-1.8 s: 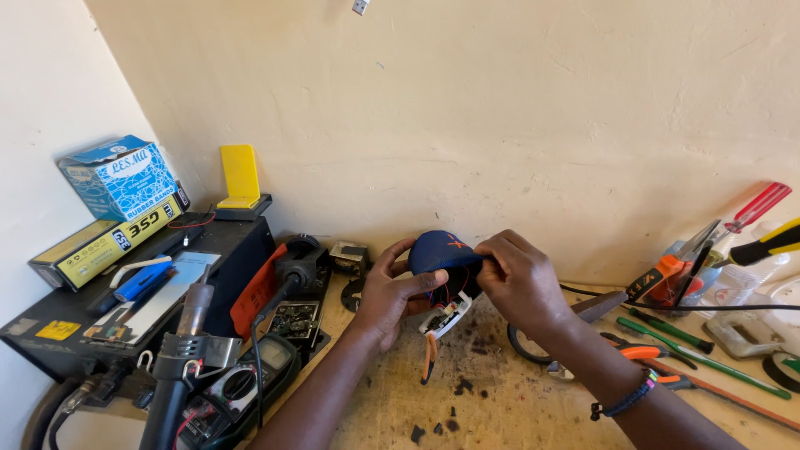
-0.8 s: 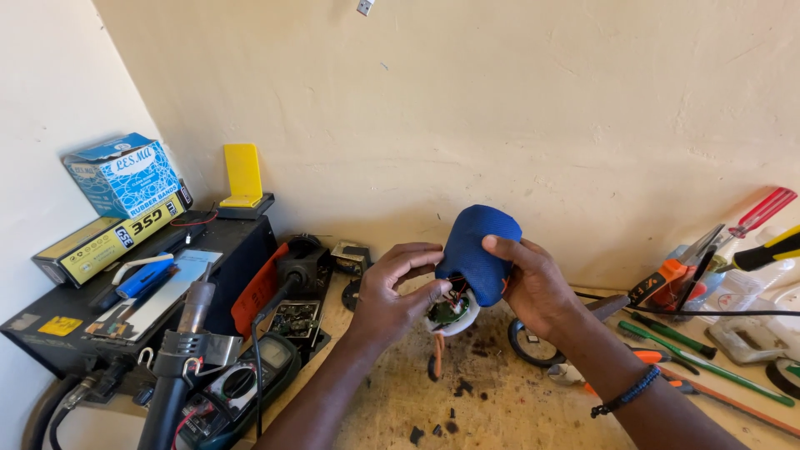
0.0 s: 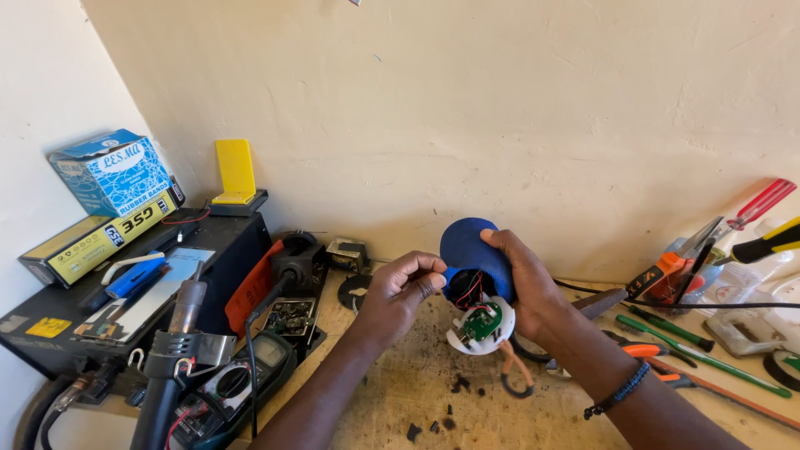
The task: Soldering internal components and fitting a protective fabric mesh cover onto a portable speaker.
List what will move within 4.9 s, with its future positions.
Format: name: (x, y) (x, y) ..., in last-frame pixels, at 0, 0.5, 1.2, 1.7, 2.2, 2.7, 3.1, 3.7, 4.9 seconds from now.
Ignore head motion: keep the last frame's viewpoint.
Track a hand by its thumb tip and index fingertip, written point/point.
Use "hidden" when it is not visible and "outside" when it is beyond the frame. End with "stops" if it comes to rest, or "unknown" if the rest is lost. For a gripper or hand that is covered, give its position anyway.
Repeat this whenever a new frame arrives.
blue fabric-covered speaker body: (475, 256) (476, 256) (464, 266) (463, 266) (459, 268) (440, 259) (435, 268) (446, 285) (447, 283)
white speaker cap with circuit board and orange loop: (481, 325) (487, 308) (462, 305) (463, 307) (456, 303) (392, 235) (381, 230) (416, 228) (424, 234)
left hand: (446, 276)/(448, 270) (453, 278)/(443, 252) (437, 267)/(438, 243) (431, 266)/(444, 243) (433, 264)/(434, 241) (383, 250)/(391, 243) (393, 253)/(401, 251) (425, 248)/(418, 238) (480, 320)/(433, 252)
right hand: (476, 233)/(471, 256) (481, 225)/(475, 254) (475, 232)/(447, 266) (475, 233)/(447, 265) (468, 227)/(442, 272) (495, 234)/(486, 259) (456, 317)/(453, 243) (448, 309)/(450, 244) (475, 250)/(455, 252)

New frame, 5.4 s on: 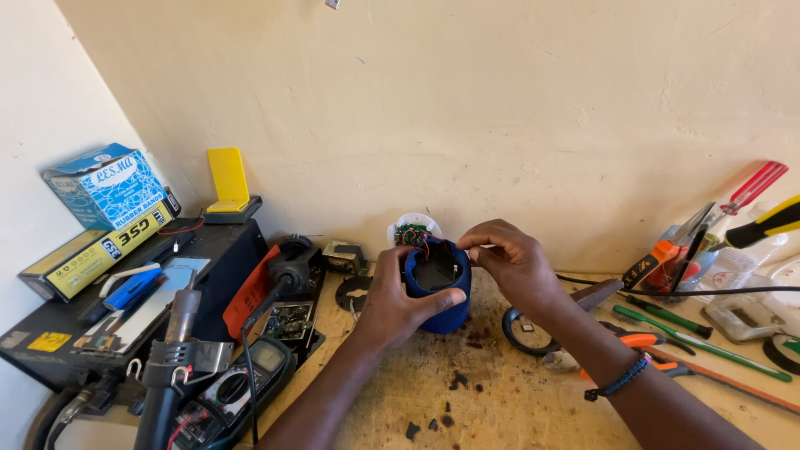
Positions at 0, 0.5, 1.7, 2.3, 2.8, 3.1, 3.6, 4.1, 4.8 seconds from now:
white speaker cap with circuit board and orange loop: (412, 233) (414, 236) (401, 240) stops
left hand: (457, 295)/(415, 252) (438, 295)/(432, 286) (443, 283)/(440, 285) (443, 283)/(448, 284) (440, 285)/(455, 280) (441, 285)/(459, 284) (435, 281)/(450, 296) (440, 276)/(440, 279) (433, 273)/(440, 267)
right hand: (474, 247)/(461, 240) (470, 266)/(465, 263) (472, 253)/(461, 259) (466, 266)/(464, 279) (466, 268)/(461, 285) (464, 273)/(454, 285) (456, 278)/(453, 291) (455, 267)/(451, 282) (464, 259)/(462, 246)

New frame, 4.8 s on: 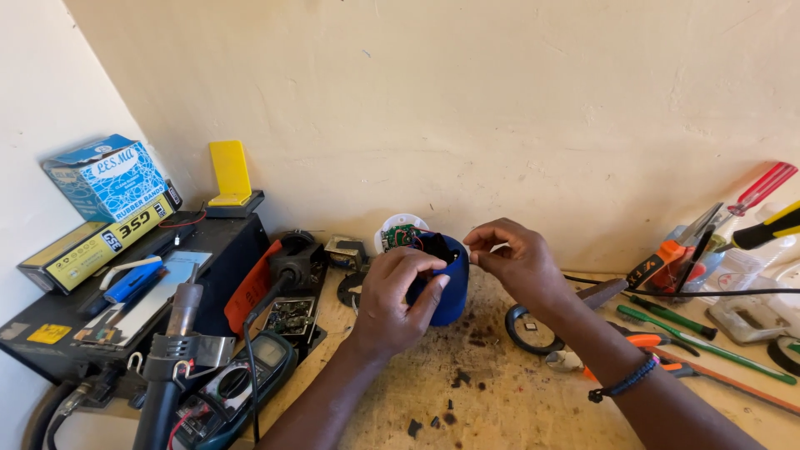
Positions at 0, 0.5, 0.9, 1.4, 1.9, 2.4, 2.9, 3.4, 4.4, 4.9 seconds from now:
white speaker cap with circuit board and orange loop: (400, 235) (401, 232) (400, 234) (413, 227) (441, 222) (434, 222) (430, 221) (429, 221) (435, 235) (427, 235)
left hand: (439, 269)/(446, 264) (391, 259)/(412, 259) (377, 258)/(385, 256) (403, 238)/(401, 219) (450, 235)/(447, 207) (431, 232)/(430, 206) (427, 231)/(428, 207) (423, 231)/(422, 207) (446, 262)/(440, 226) (442, 262)/(432, 213)
right hand: (468, 256)/(466, 243) (454, 271)/(455, 242) (431, 289)/(448, 232) (464, 283)/(461, 227) (453, 290)/(452, 233) (476, 252)/(477, 232) (461, 256)/(464, 257) (481, 248)/(462, 243) (455, 265)/(456, 235) (483, 234)/(470, 230)

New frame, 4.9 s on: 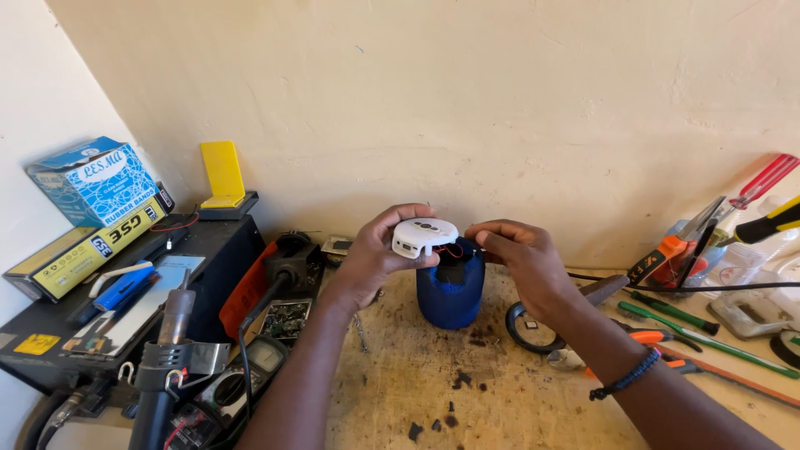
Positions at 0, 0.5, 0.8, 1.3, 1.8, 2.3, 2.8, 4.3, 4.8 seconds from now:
blue fabric-covered speaker body: (450, 288) (450, 289) (451, 288) (450, 290) (446, 287) (447, 290) (447, 293) (451, 261) (448, 246)
white speaker cap with circuit board and orange loop: (424, 235) (412, 235) (413, 235) (423, 233) (417, 231) (420, 238) (416, 248) (432, 229) (429, 265)
left hand: (439, 263)/(428, 212) (420, 253)/(419, 207) (408, 258)/(415, 211) (418, 252)/(417, 204) (421, 237)/(422, 243) (420, 246)/(422, 238) (412, 240)/(417, 237) (410, 223)/(427, 251) (422, 225)/(425, 206)
right hand: (481, 233)/(468, 229) (457, 250)/(447, 234) (458, 249)/(446, 233) (443, 249)/(435, 241) (434, 242)/(433, 231) (441, 246)/(436, 235) (432, 253)/(429, 241) (466, 226)/(449, 206) (467, 216)/(444, 202)

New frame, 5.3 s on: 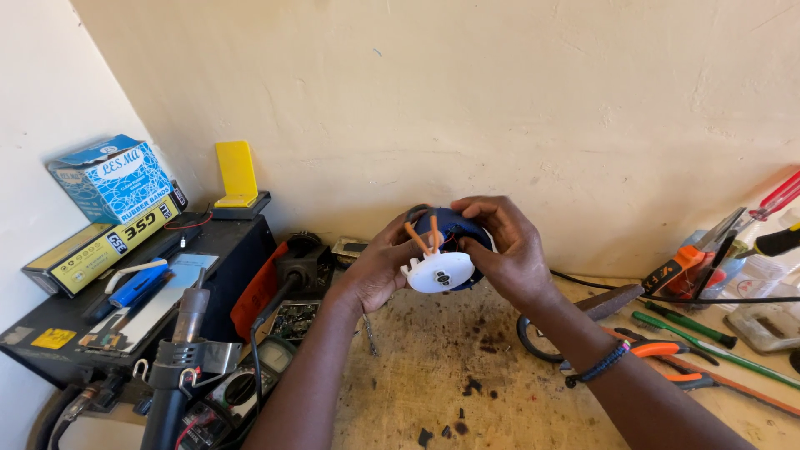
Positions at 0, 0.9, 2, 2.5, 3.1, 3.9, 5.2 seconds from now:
blue fabric-covered speaker body: (458, 246) (454, 249) (458, 253) (458, 254) (460, 265) (461, 266) (453, 277)
white speaker cap with circuit board and orange loop: (440, 273) (438, 272) (442, 280) (441, 278) (440, 280) (440, 289) (426, 246)
left hand: (437, 236)/(432, 206) (438, 232)/(435, 209) (443, 236)/(437, 213) (439, 237)/(437, 215) (444, 248)/(442, 227) (427, 227)/(442, 225) (398, 225)/(410, 236)
right hand: (458, 240)/(466, 215) (475, 214)/(465, 223) (470, 216)/(466, 229) (462, 233)/(458, 222) (461, 235)/(453, 233) (469, 247)/(453, 237) (469, 236)/(453, 221)

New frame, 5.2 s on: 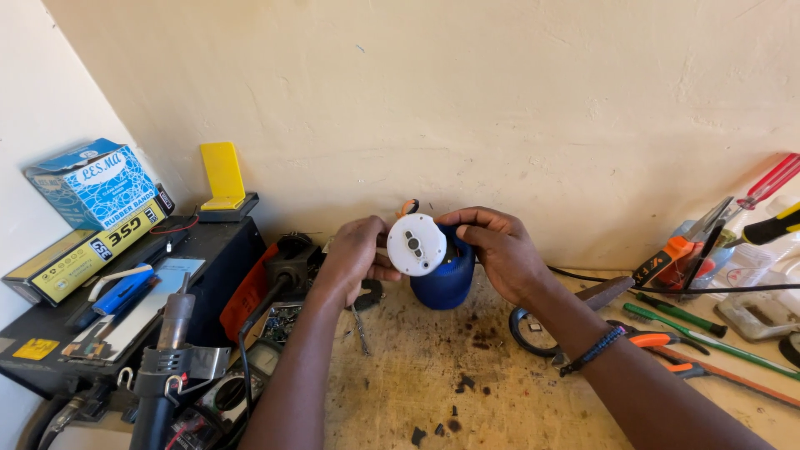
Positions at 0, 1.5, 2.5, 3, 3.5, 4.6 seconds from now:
white speaker cap with circuit board and orange loop: (416, 244) (415, 233) (415, 224) (428, 226) (438, 231) (440, 230)
left hand: (387, 224)/(400, 234) (440, 260)/(413, 205) (438, 257)/(414, 205) (454, 245)/(416, 205) (461, 257)/(421, 205) (449, 252)/(418, 208)
right hand: (460, 232)/(443, 218) (455, 254)/(442, 219) (466, 245)/(455, 218) (477, 241)/(459, 214) (465, 236)/(450, 209) (450, 252)/(452, 212)

